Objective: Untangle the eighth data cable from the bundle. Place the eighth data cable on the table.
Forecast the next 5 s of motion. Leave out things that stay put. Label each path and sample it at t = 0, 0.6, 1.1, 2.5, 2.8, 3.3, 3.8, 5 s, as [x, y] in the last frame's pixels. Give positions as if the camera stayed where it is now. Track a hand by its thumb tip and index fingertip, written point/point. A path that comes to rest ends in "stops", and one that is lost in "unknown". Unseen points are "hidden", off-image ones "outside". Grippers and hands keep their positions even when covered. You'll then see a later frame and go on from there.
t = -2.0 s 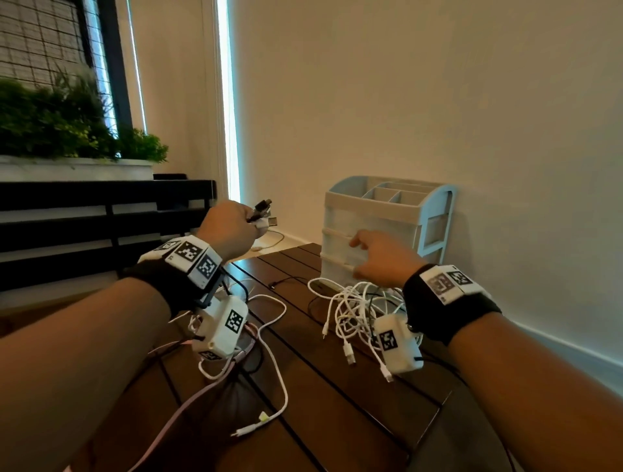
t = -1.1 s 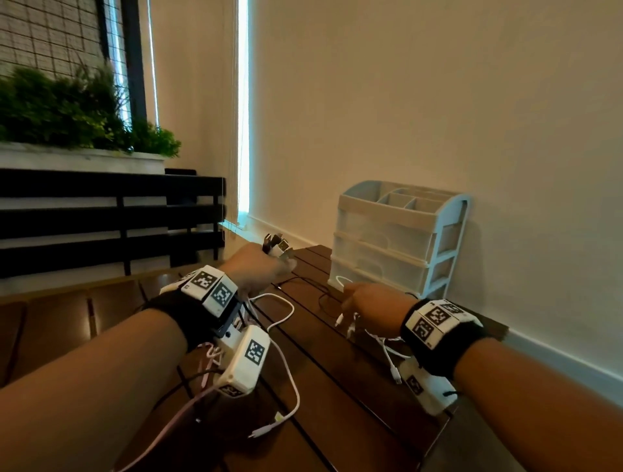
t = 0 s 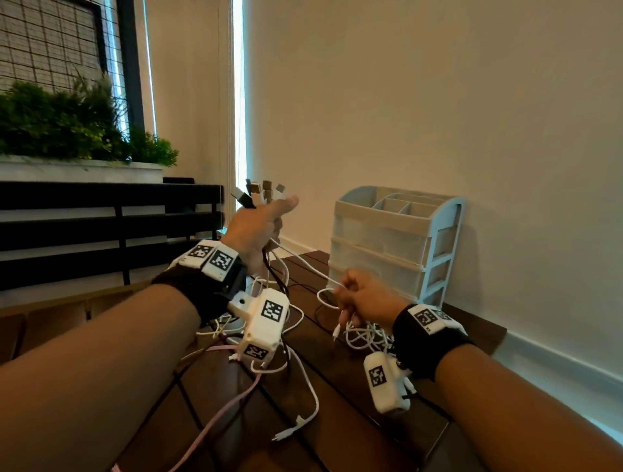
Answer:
bunch of assorted data cables: [259, 196] [306, 236] [298, 218] [259, 180] [275, 192] [256, 246] [244, 245] [248, 248]
short white data cable: [310, 268] [320, 295] [334, 249] [317, 219] [301, 222] hidden hidden hidden
white cable with yellow tag: [307, 378] [307, 381] [301, 367] [298, 363] [300, 365] [301, 368] [299, 367] [271, 305]
left hand: [294, 196]/[276, 214] [322, 247]/[311, 255] [304, 231]/[292, 238] [272, 190]/[269, 203] [288, 204]/[285, 219] [232, 248]/[232, 250] [226, 246]/[217, 246] [245, 261]/[226, 266]
right hand: [334, 289]/[338, 293] [331, 278]/[337, 281] [353, 265]/[359, 270] [366, 306]/[382, 299] [298, 266]/[307, 229] [329, 320]/[324, 316] [302, 331]/[282, 322] [269, 263]/[263, 253]

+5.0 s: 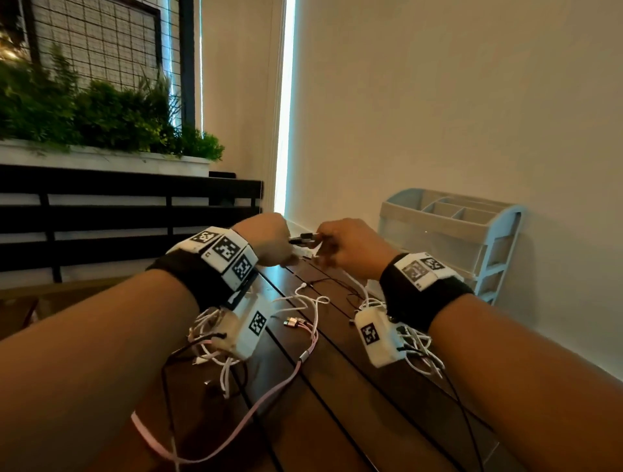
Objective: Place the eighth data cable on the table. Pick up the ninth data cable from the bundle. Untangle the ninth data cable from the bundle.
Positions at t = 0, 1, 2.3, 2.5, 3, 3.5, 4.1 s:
bunch of assorted data cables: [301, 243] [273, 160] [319, 198] [323, 214] [326, 211] [352, 226] [255, 169]
white cable with yellow tag: [319, 300] [322, 239] hidden hidden hidden hidden hidden
white USB cable: [402, 315] [402, 315] [362, 320] [361, 321] [388, 277] [421, 282] [368, 253]
left hand: [297, 255]/[279, 259] [265, 170]/[246, 167] [318, 206]/[295, 209] [317, 222]/[299, 225] [339, 224]/[338, 243] [375, 235]/[361, 247] [291, 161]/[281, 182]
right hand: [320, 259]/[314, 249] [344, 257]/[349, 254] [369, 331]/[364, 321] [364, 328]/[368, 323] [379, 247]/[376, 241] [368, 240]/[382, 239] [391, 296]/[393, 299]

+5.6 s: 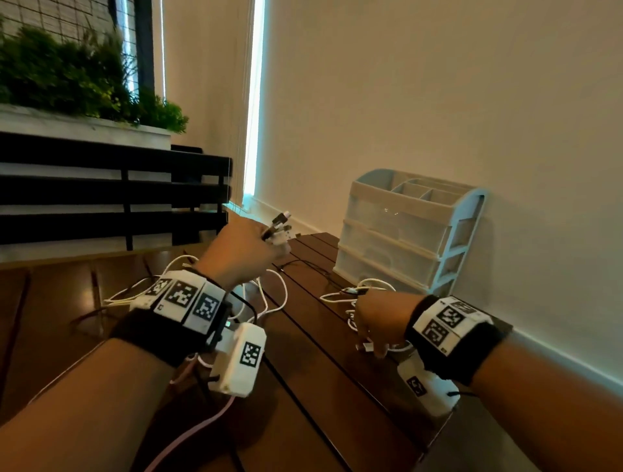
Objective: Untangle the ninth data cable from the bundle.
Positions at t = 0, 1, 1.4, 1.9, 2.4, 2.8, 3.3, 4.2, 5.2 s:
bunch of assorted data cables: [277, 230] [276, 241] [253, 235] [249, 204] [283, 229] [255, 216] [283, 228] [264, 219] [239, 198]
long white data cable: [366, 343] [290, 284] [293, 289] [316, 256] [319, 267] [300, 225] [290, 265] [286, 238] [300, 221]
left hand: [290, 243]/[275, 258] [298, 238]/[294, 260] [279, 219]/[281, 252] [259, 206]/[251, 225] [289, 241]/[275, 255] [255, 225]/[245, 234] [270, 239]/[270, 243] [255, 227]/[253, 228] [247, 211]/[237, 216]
right hand: [371, 354]/[369, 339] [297, 291]/[305, 278] [303, 301]/[307, 305] [335, 257]/[345, 265] [311, 259]/[319, 262] [311, 241]/[319, 244] [285, 255]/[288, 258] [297, 253]/[290, 259] [342, 239]/[339, 241]

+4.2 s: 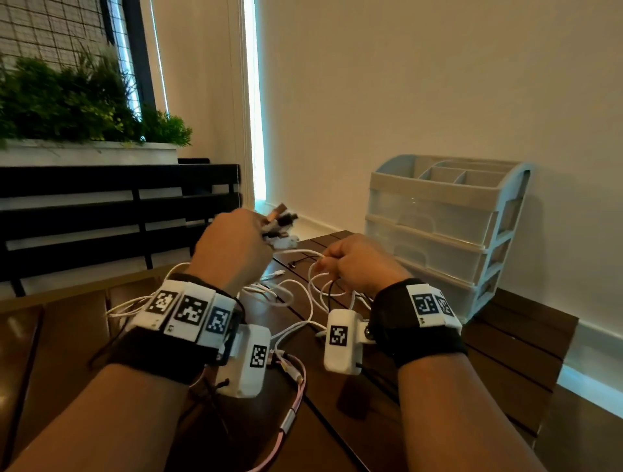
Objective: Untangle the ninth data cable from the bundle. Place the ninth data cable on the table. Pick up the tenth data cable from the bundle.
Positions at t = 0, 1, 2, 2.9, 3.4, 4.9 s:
bunch of assorted data cables: [278, 227] [249, 207] [272, 211] [306, 237] [317, 235] [223, 179]
long white data cable: [310, 255] [319, 232] [330, 249] [319, 275] [318, 283] [215, 276]
left hand: [270, 237]/[268, 239] [259, 220]/[249, 227] [279, 220]/[270, 236] [305, 251]/[308, 238] [309, 251]/[308, 261] [210, 194]/[205, 199]
right hand: [320, 262]/[312, 269] [370, 239]/[366, 242] [356, 276]/[360, 279] [327, 248]/[321, 249] [318, 252]/[309, 249] [230, 281]/[227, 288]

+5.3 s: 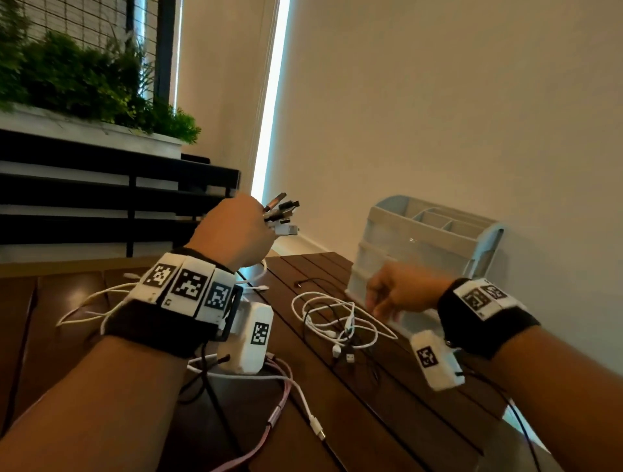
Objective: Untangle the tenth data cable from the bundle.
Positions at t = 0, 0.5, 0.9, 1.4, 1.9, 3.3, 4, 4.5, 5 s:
bunch of assorted data cables: [279, 215] [314, 233] [320, 233] [326, 241] [290, 205] [285, 197] [325, 229] [269, 211] [299, 212]
long white data cable: [259, 274] [303, 288] [313, 289] hidden hidden hidden hidden hidden hidden
thin black data cable: [336, 307] [349, 327] [365, 285] [344, 296] [336, 262] [329, 283] [336, 293] [319, 255] [328, 270]
left hand: [270, 230]/[265, 232] [327, 248]/[322, 259] [335, 243]/[335, 257] [345, 260]/[340, 262] [308, 215]/[303, 239] [314, 200]/[307, 213] [339, 237]/[334, 248] [275, 220]/[261, 228] [306, 228]/[299, 237]
right hand: [373, 316]/[368, 313] [352, 324]/[342, 322] [363, 255]/[359, 260] [349, 240]/[348, 238] [347, 274]/[348, 278] [334, 294]/[338, 270] [320, 266]/[320, 268] [351, 287]/[360, 288] [345, 251]/[341, 251]

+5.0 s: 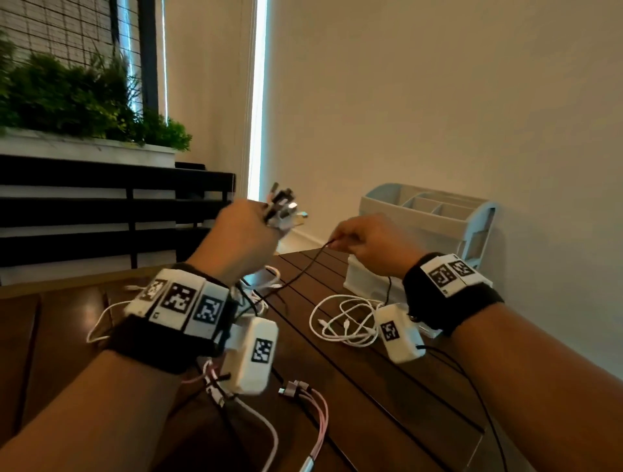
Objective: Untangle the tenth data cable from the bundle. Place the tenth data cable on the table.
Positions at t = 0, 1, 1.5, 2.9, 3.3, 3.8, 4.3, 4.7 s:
bunch of assorted data cables: [280, 208] [328, 236] [287, 214] [321, 215] [326, 220] [259, 199] [245, 171] [305, 226]
thin black data cable: [311, 263] [307, 254] [304, 250] hidden hidden hidden hidden hidden
coiled white data cable: [346, 320] [344, 315] [351, 317] [347, 321] [347, 320] [342, 308] [342, 296] [332, 331]
left hand: [289, 224]/[283, 233] [321, 253]/[311, 257] [275, 232]/[266, 235] [337, 240]/[318, 251] [330, 239]/[315, 248] [265, 216]/[251, 224] [253, 188]/[243, 201] [303, 249]/[297, 258]
right hand: [331, 243]/[329, 244] [345, 253]/[347, 262] [343, 282]/[346, 283] [340, 239]/[342, 234] [309, 262]/[307, 255] [336, 271]/[340, 289] [338, 272]/[348, 286] [315, 245]/[320, 247]

